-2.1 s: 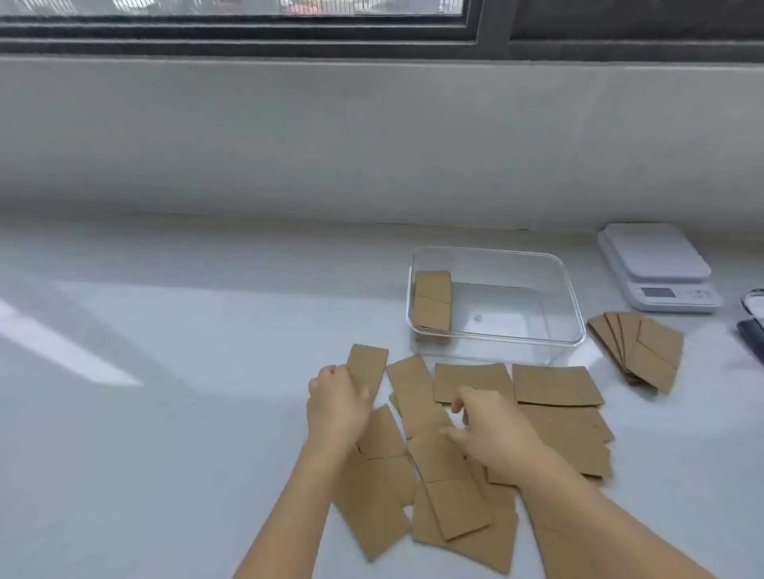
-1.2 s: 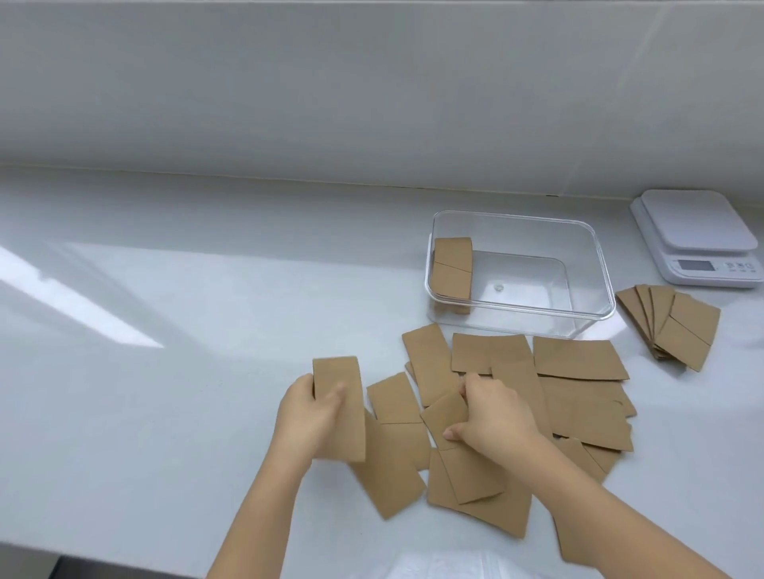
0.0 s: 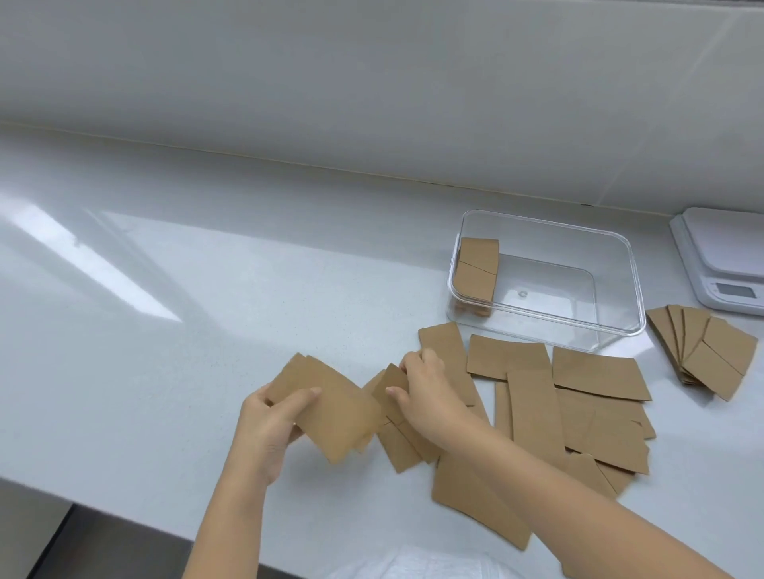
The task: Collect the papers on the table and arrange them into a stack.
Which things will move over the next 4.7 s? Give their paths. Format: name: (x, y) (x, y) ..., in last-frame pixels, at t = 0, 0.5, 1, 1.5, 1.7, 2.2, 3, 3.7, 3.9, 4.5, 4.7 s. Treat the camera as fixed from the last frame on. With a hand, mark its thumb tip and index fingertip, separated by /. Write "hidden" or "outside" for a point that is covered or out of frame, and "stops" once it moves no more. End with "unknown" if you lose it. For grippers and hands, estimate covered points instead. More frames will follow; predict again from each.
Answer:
brown paper sleeve stack: (325, 406) (301, 399) (306, 393) (383, 414) (411, 439) (394, 416) (352, 401) (399, 419) (386, 395) (399, 383) (415, 397)
brown paper sleeve: (406, 412) (387, 426) (406, 425) (426, 392) hidden hidden hidden hidden hidden hidden hidden
brown paper sleeve: (395, 441) (384, 458) (390, 446) hidden hidden hidden hidden hidden hidden hidden hidden
brown paper sleeve: (448, 358) (448, 358) (448, 358) (448, 358) (448, 358) (448, 358) (445, 359) (432, 320) (441, 334) hidden hidden
left hand: (318, 391)/(317, 381) (292, 383)/(296, 358) (299, 376)/(292, 343) (355, 350)/(378, 346) (374, 351)/(392, 354) (394, 377)/(419, 367) (362, 367)/(343, 327) (426, 383)/(411, 342) (391, 354)/(374, 303) (415, 345)/(388, 304) (432, 356)/(410, 332)
right hand: (389, 381)/(400, 373) (380, 404)/(385, 390) (386, 399)/(393, 379) (399, 357)/(412, 328) (390, 385)/(400, 370) (425, 365)/(422, 345) (441, 395)/(463, 369) (425, 360)/(449, 338) (438, 364)/(462, 347) (415, 453)/(441, 416) (438, 453)/(466, 429)

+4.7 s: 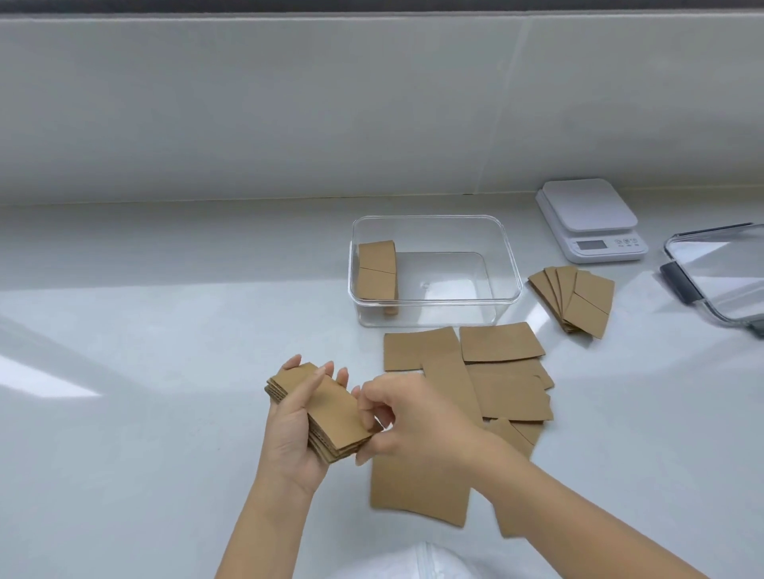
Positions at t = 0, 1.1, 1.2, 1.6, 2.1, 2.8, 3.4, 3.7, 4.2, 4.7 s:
brown paper sleeve stack: (322, 412) (318, 428) (318, 429) (317, 433) (308, 434) (303, 447) (317, 437) (357, 425) stops
brown paper sleeve: (452, 388) (450, 400) (434, 347) (415, 347) (393, 349) (422, 492) (423, 400) (382, 399) hidden hidden
brown paper sleeve: (420, 347) (420, 347) (420, 347) (409, 350) (391, 356) hidden hidden hidden hidden hidden
brown paper sleeve: (419, 489) (419, 489) (419, 489) (419, 489) (419, 489) (432, 515) (393, 417) (347, 399) hidden hidden
left hand: (332, 367)/(310, 349) (311, 380)/(301, 377) (312, 381)/(302, 376) (313, 388)/(302, 379) (304, 387)/(290, 381) (301, 396)/(292, 388) (288, 374)/(309, 364) (379, 380)/(367, 355) (366, 431)/(381, 371) (371, 394)/(378, 381)
right hand: (355, 460)/(374, 430) (446, 374)/(448, 360) (441, 347)/(446, 346) (418, 353)/(450, 343) (397, 355)/(425, 354) (399, 493)/(401, 445) (396, 370)/(401, 354) (365, 360)/(365, 344) (419, 351)/(416, 334) (488, 464)/(519, 415)

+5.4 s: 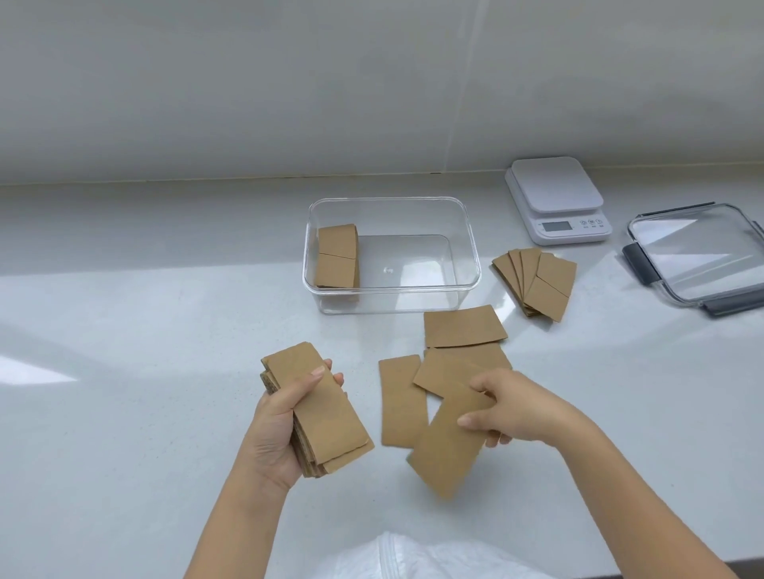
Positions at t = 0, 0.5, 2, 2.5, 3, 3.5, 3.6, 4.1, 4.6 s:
brown paper sleeve stack: (316, 408) (356, 434) (323, 448) (325, 450) (355, 445) (353, 457) (352, 457) (347, 449) (355, 453)
brown paper sleeve: (451, 444) (489, 379) (430, 404) (397, 435) (484, 422) (483, 430) (488, 428) (469, 335) (471, 355)
brown paper sleeve: (451, 375) (484, 400) hidden hidden hidden hidden hidden hidden hidden
brown paper sleeve: (402, 401) (402, 401) (382, 394) (381, 440) hidden hidden hidden hidden hidden
brown paper sleeve: hidden (582, 449) (582, 449) (582, 449) (547, 447) (561, 461) hidden hidden hidden
left hand: (327, 373)/(335, 363) (364, 392)/(367, 384) (327, 403)/(329, 394) (329, 404)/(329, 396) (360, 401)/(362, 394) (361, 417)/(359, 403) (359, 416)/(357, 402) (356, 411)/(352, 397) (365, 414)/(360, 401)
right hand: (459, 420)/(471, 418) (490, 380)/(491, 353) (415, 372)/(434, 371) (380, 393)/(385, 373) (473, 396)/(492, 350) (477, 404)/(492, 388) (476, 401)/(494, 399) (465, 317)/(490, 323) (463, 336)/(484, 311)

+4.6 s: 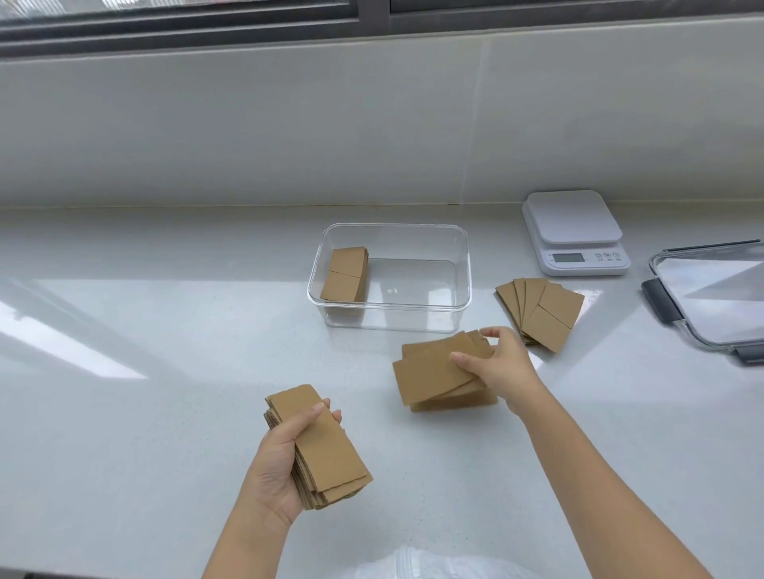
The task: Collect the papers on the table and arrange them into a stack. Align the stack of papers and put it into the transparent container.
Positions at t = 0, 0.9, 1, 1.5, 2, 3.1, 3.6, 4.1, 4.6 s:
brown paper sleeve stack: (318, 445) (317, 454) (318, 452) (343, 445) (396, 434) (589, 320) (557, 301) (545, 309) (518, 348)
fanned bunch of brown sleeves: (542, 312) (542, 312) (542, 312) (542, 312) (542, 312) (542, 312) (527, 288) hidden hidden
brown paper sleeve: (439, 369) (440, 393) (440, 393) (451, 413) hidden hidden hidden hidden hidden
brown paper sleeve: (455, 400) (459, 415) (458, 416) hidden hidden hidden hidden hidden hidden
left hand: (328, 410)/(334, 401) (327, 417)/(332, 409) (327, 418)/(333, 408) (349, 388)/(371, 407) (382, 415)/(432, 393) (512, 280)/(506, 292) (530, 282)/(547, 286) (517, 257)/(555, 299) (517, 358)/(524, 352)
right hand: (447, 355)/(476, 334) (452, 382)/(489, 372) (453, 380)/(487, 368) (457, 390)/(447, 336) (388, 387)/(384, 326) (579, 292)/(579, 312) (546, 278)/(555, 306) (528, 286)/(545, 307) (496, 360)/(532, 321)

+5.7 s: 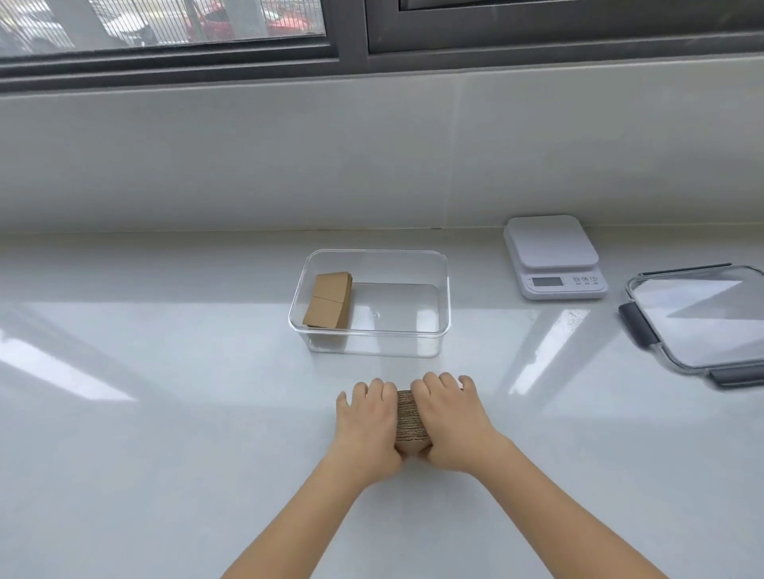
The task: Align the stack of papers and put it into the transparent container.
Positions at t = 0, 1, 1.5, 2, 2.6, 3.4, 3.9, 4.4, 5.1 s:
brown paper sleeve stack: (412, 421) (428, 419) (411, 423) (412, 421) (422, 366) (375, 316) (391, 298) (436, 369) (462, 372)
clear plastic container: (371, 301) (371, 301) (371, 301) (371, 301) (371, 301) (371, 300) (380, 319) (397, 362) (397, 362)
left hand: (406, 441)/(387, 393) (405, 438)/(425, 347) (426, 458)/(379, 359) (420, 448)/(383, 397) (418, 380)/(413, 367) (378, 318)/(378, 316) (394, 302)/(393, 301) (447, 371)/(431, 373) (471, 375)/(462, 353)
right hand: (421, 439)/(421, 394) (389, 453)/(413, 382) (416, 443)/(411, 392) (406, 446)/(413, 397) (383, 355)/(395, 358) (445, 274)/(464, 269) (460, 302)/(442, 304) (487, 348)/(467, 351) (487, 347)/(468, 337)

